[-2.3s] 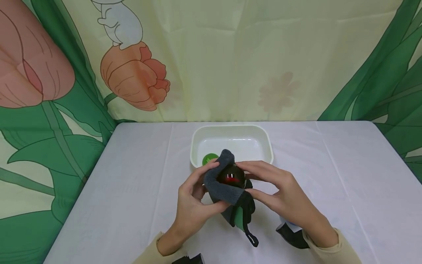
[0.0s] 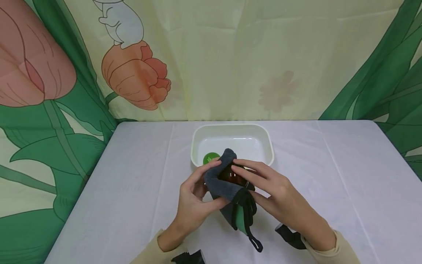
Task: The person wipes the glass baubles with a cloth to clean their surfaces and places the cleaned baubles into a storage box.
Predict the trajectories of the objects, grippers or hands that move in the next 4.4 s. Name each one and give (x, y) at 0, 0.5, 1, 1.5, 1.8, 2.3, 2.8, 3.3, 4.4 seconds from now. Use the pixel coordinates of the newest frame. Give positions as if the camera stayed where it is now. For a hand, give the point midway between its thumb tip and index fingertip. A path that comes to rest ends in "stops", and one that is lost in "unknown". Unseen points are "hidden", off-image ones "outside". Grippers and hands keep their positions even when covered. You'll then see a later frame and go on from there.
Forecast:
gray and green cloth: (231, 194) (230, 193) (222, 194) (212, 193) (209, 194) (210, 201) (213, 202) stops
red glass bauble: (233, 175) (234, 176) (243, 179) (237, 164) (239, 155) (242, 153) (243, 155) (243, 157) (244, 162)
left hand: (226, 181) (225, 181) (217, 179) (207, 182) (204, 183) (206, 189) (209, 190) stops
right hand: (241, 181) (245, 179) (247, 175) (245, 159) (244, 153) (245, 153) (245, 154) (244, 155) (249, 153)

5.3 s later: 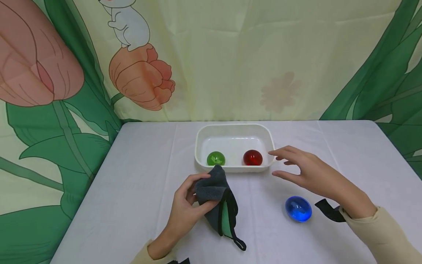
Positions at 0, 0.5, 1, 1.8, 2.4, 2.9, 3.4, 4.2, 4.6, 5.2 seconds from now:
gray and green cloth: (218, 200) (217, 200) (216, 198) (216, 199) (216, 198) (226, 195) (233, 189) (243, 190) (242, 190) (235, 190)
blue glass bauble: (298, 209) (298, 209) (298, 209) (297, 206) (289, 195) (273, 182) (258, 172) (247, 173) (246, 172) (238, 172)
left hand: (215, 189) (214, 188) (213, 187) (213, 187) (213, 186) (222, 183) (230, 177) (243, 178) (243, 177) (232, 175)
right hand: (275, 165) (282, 185) (285, 204) (289, 211) (281, 198) (266, 185) (252, 173) (244, 166) (240, 166) (248, 171)

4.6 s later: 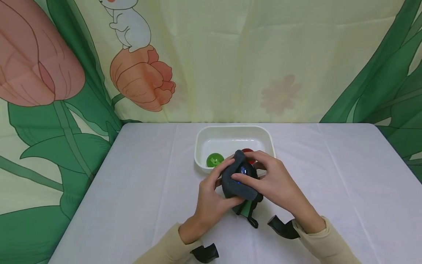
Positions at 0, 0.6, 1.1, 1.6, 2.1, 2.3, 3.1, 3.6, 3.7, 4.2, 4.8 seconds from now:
blue glass bauble: (245, 173) (237, 174) (239, 178) (240, 181) stops
left hand: (242, 178) (231, 177) (234, 181) (237, 183) (234, 180) (235, 181) (234, 179) (235, 180) stops
right hand: (239, 168) (247, 173) (251, 183) (249, 179) (249, 180) (251, 184) (250, 181) (250, 187) (250, 187) (249, 179) (248, 186)

